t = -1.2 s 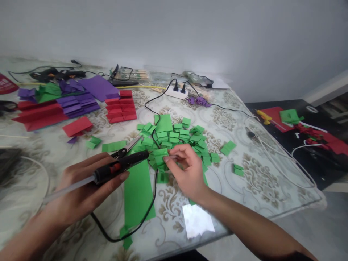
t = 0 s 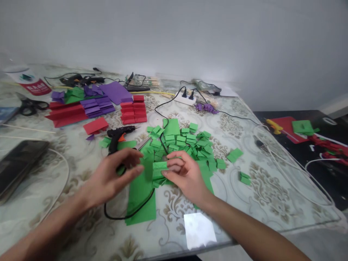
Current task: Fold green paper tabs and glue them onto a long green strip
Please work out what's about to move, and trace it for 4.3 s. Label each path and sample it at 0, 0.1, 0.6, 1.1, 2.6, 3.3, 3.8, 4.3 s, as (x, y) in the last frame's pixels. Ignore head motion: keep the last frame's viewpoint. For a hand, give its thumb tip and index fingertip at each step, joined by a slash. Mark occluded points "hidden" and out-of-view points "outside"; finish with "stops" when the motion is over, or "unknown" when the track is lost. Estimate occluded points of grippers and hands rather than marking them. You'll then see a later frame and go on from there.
folded green paper tab: (160, 170) (158, 171) (156, 172) (156, 172) (157, 175) (157, 175) (158, 177) (158, 174)
left hand: (142, 164)/(141, 158) (153, 176)/(149, 172) (153, 176)/(147, 182) (153, 176)/(150, 180) (152, 175)/(152, 174) (154, 176)/(152, 178) (154, 176)/(153, 179) (153, 174)/(153, 175)
right hand: (161, 173)/(169, 160) (160, 175)/(167, 161) (156, 179)/(162, 175) (157, 177)/(162, 176) (158, 174)/(163, 174) (158, 177)/(160, 176) (156, 179)/(159, 180) (157, 177)/(162, 176)

